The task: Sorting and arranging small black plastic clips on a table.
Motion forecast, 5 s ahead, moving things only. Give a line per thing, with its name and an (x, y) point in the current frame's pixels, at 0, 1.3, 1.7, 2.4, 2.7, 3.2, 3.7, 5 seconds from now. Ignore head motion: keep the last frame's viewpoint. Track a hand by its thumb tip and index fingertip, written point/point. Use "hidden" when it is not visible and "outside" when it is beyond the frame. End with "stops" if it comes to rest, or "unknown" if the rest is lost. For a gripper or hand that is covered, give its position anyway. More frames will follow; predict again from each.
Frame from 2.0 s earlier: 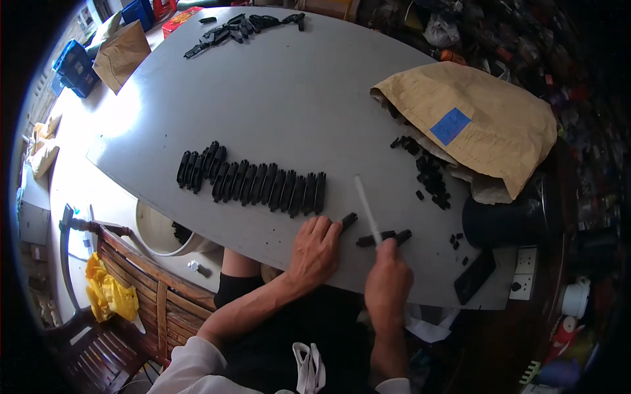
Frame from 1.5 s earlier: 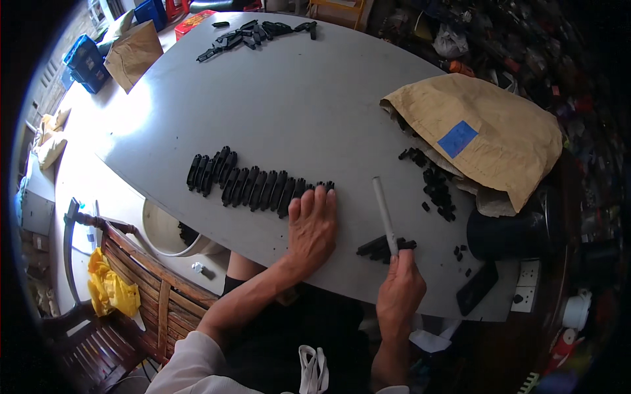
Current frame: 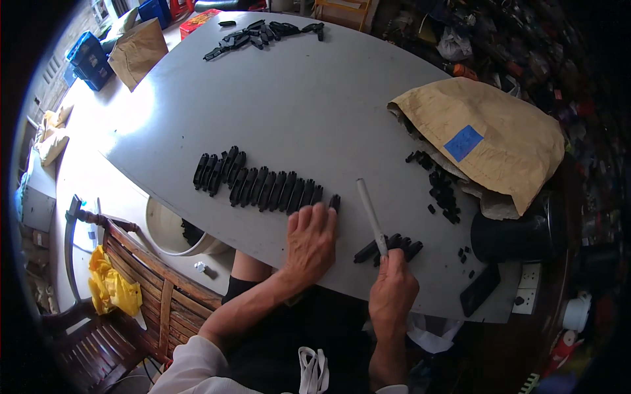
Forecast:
grey metal rod: (372, 217) (381, 213) (349, 220) (385, 205) (365, 213) (349, 209) (374, 200) (349, 211)
black plastic clip: (333, 208) (365, 242) hidden hidden hidden hidden hidden hidden
black plastic clip: (317, 196) (316, 195) (332, 225) (353, 231) (358, 242) hidden hidden hidden
black plastic clip: (307, 194) (307, 194) (307, 194) (307, 194) (308, 190) (324, 225) (328, 226) hidden
black plastic clip: (296, 196) (296, 196) (296, 196) (296, 196) (296, 196) (296, 196) (296, 196) (314, 230)
left hand: (327, 232)/(329, 207) (317, 219)/(316, 198) (326, 242)/(328, 226) (346, 248)/(344, 235) (311, 221)/(308, 194) (321, 245)/(320, 231) (323, 241)/(322, 234) (313, 244)/(312, 233)
right hand: (384, 258)/(386, 262) (391, 255)/(393, 259) (364, 257)/(369, 259) (391, 248)/(393, 254) (377, 253)/(381, 259) (362, 251)/(367, 255) (383, 244)/(385, 250) (362, 254)/(362, 257)

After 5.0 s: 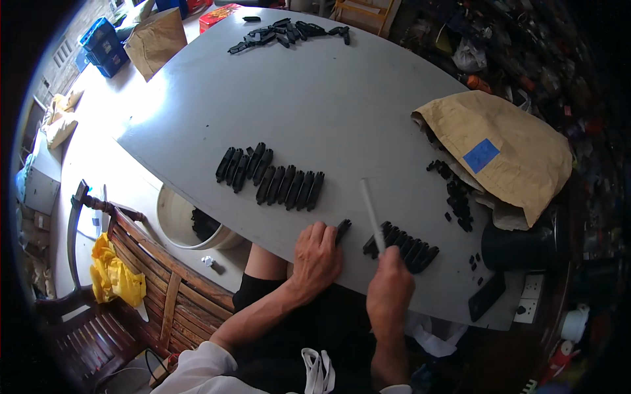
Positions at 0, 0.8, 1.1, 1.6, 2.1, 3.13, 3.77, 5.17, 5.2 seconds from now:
grey metal rod: (373, 215) (356, 219) (365, 195) (376, 195) (385, 199) (347, 211) (371, 196) (367, 199) (367, 202)
black plastic clip: (315, 191) (326, 212) (329, 219) (335, 221) (354, 226) hidden hidden hidden hidden
black plastic clip: (305, 190) (305, 190) (305, 190) (305, 190) (305, 190) (329, 213) (348, 222) hidden hidden
black plastic clip: (295, 190) (295, 190) (295, 190) (295, 190) (295, 190) (295, 190) (295, 190) (344, 226) (343, 229)
left hand: (334, 246)/(335, 235) (327, 237)/(328, 217) (325, 238)/(325, 220) (324, 241)/(326, 228) (338, 243)/(339, 230) (320, 231)/(321, 211) (330, 240)/(333, 220) (325, 223)/(322, 201) (321, 218)/(319, 194)
right hand: (383, 258)/(383, 261) (370, 254)/(373, 259) (375, 245)/(377, 250) (376, 249)/(376, 249) (392, 245)/(393, 251) (360, 247)/(366, 254) (380, 240)/(383, 247) stops

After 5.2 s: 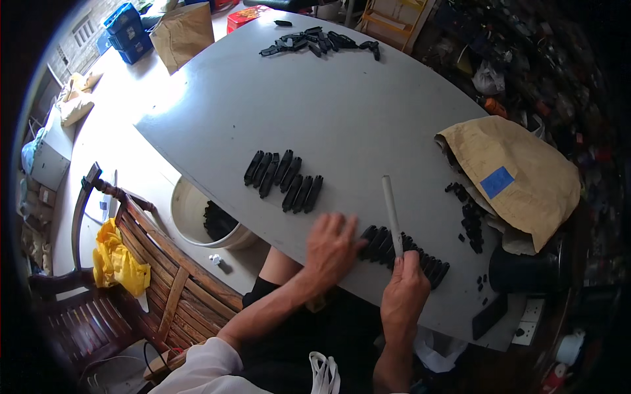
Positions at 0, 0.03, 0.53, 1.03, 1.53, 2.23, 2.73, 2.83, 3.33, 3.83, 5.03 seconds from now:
grey metal rod: (392, 215) (392, 218) (365, 222) (347, 221) (378, 214) (357, 200) (372, 204) (372, 211) (345, 215) (357, 197) (323, 208)
black plastic clip: (313, 194) (313, 194) (339, 219) (336, 224) (349, 231) (349, 231) hidden hidden hidden hidden hidden
black plastic clip: (302, 194) (302, 194) (302, 194) (302, 194) (302, 194) (325, 220) (350, 229) (348, 232) hidden hidden hidden
black plastic clip: (292, 193) (292, 193) (292, 193) (292, 193) (292, 193) (292, 193) (292, 193) (292, 193) (320, 215) (321, 215) hidden
black plastic clip: (291, 174) (291, 174) (291, 174) (291, 174) (291, 174) (291, 174) (291, 174) (291, 174) (291, 174) (291, 174) (312, 213)
left hand: (347, 235)/(348, 213) (344, 229)/(345, 206) (329, 232)/(333, 221) (328, 236)/(329, 225) (317, 217)/(315, 191) (321, 238)/(321, 222) (338, 243)/(338, 226) (323, 223)/(313, 206) (320, 232)/(317, 214) (321, 232)/(319, 216) (310, 230)/(306, 219)
right hand: (400, 258)/(402, 264) (400, 259)/(402, 265) (376, 259)/(380, 265) (367, 255)/(368, 257) (389, 254)/(391, 261) (364, 248)/(368, 254) (383, 247)/(386, 252) (384, 250)/(388, 256) (361, 248)/(365, 254) (369, 240)/(371, 243) (342, 240)/(345, 245)

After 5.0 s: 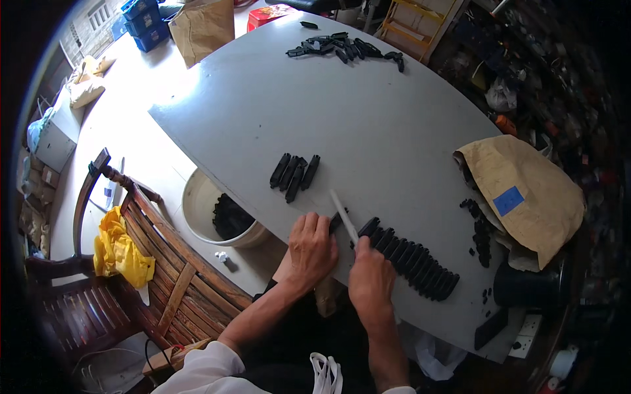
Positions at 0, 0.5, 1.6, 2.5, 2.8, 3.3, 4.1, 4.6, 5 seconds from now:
grey metal rod: (344, 217) (380, 210) (372, 198) (355, 191) (349, 205) (363, 192) (338, 209) (337, 172) (353, 179)
black plastic clip: (336, 221) (357, 229) hidden hidden hidden hidden hidden hidden hidden
black plastic clip: (310, 171) (310, 171) (333, 216) hidden hidden hidden hidden hidden hidden
black plastic clip: (295, 184) (295, 184) (295, 184) (328, 214) (328, 212) (328, 214) (349, 214) hidden hidden
black plastic clip: (289, 172) (289, 172) (289, 172) (289, 172) (289, 172) (289, 172) (308, 192) (313, 202) (317, 205)
left hand: (330, 237)/(327, 226) (334, 207)/(329, 187) (329, 232)/(327, 219) (325, 229)/(321, 219) (327, 228)/(322, 217) (327, 228)/(321, 218) (308, 216)/(303, 209) (313, 217)/(305, 209) (320, 222)/(311, 212)
right hand: (361, 249)/(363, 254) (390, 250)/(395, 255) (383, 240)/(385, 247) (365, 237)/(369, 240) (366, 239)/(367, 241) (375, 235)/(379, 241) (356, 245)/(362, 252) (350, 219)/(355, 223) (367, 223)/(370, 227)

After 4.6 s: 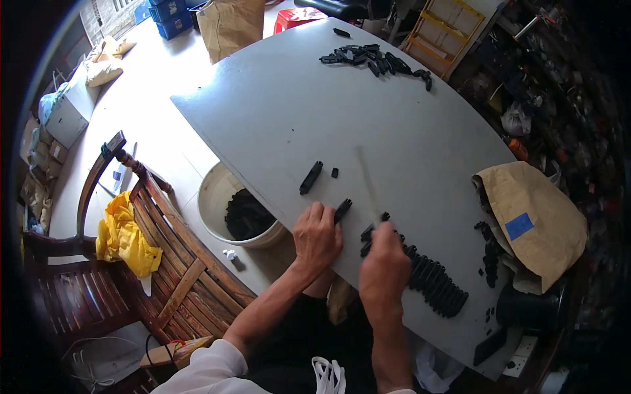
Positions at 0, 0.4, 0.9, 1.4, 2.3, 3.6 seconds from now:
grey metal rod: (369, 184) (382, 193) (350, 205) (333, 205) (471, 270) hidden
black plastic clip: (311, 177) (311, 177) (323, 201) (325, 213) hidden hidden
bunch of black plastic clips: (416, 268) (416, 268) (416, 268) (416, 268) (413, 268) (251, 192)
left hand: (336, 225)/(330, 216) (343, 231)/(336, 220) (318, 211)/(312, 202) (324, 223)/(320, 211) (375, 231)/(370, 197) (231, 169)/(223, 158)
right hand: (378, 231)/(381, 235) (392, 236)/(395, 241) (365, 241)/(370, 248) (354, 235)/(358, 233) (471, 295)/(476, 296) (257, 208)/(268, 171)

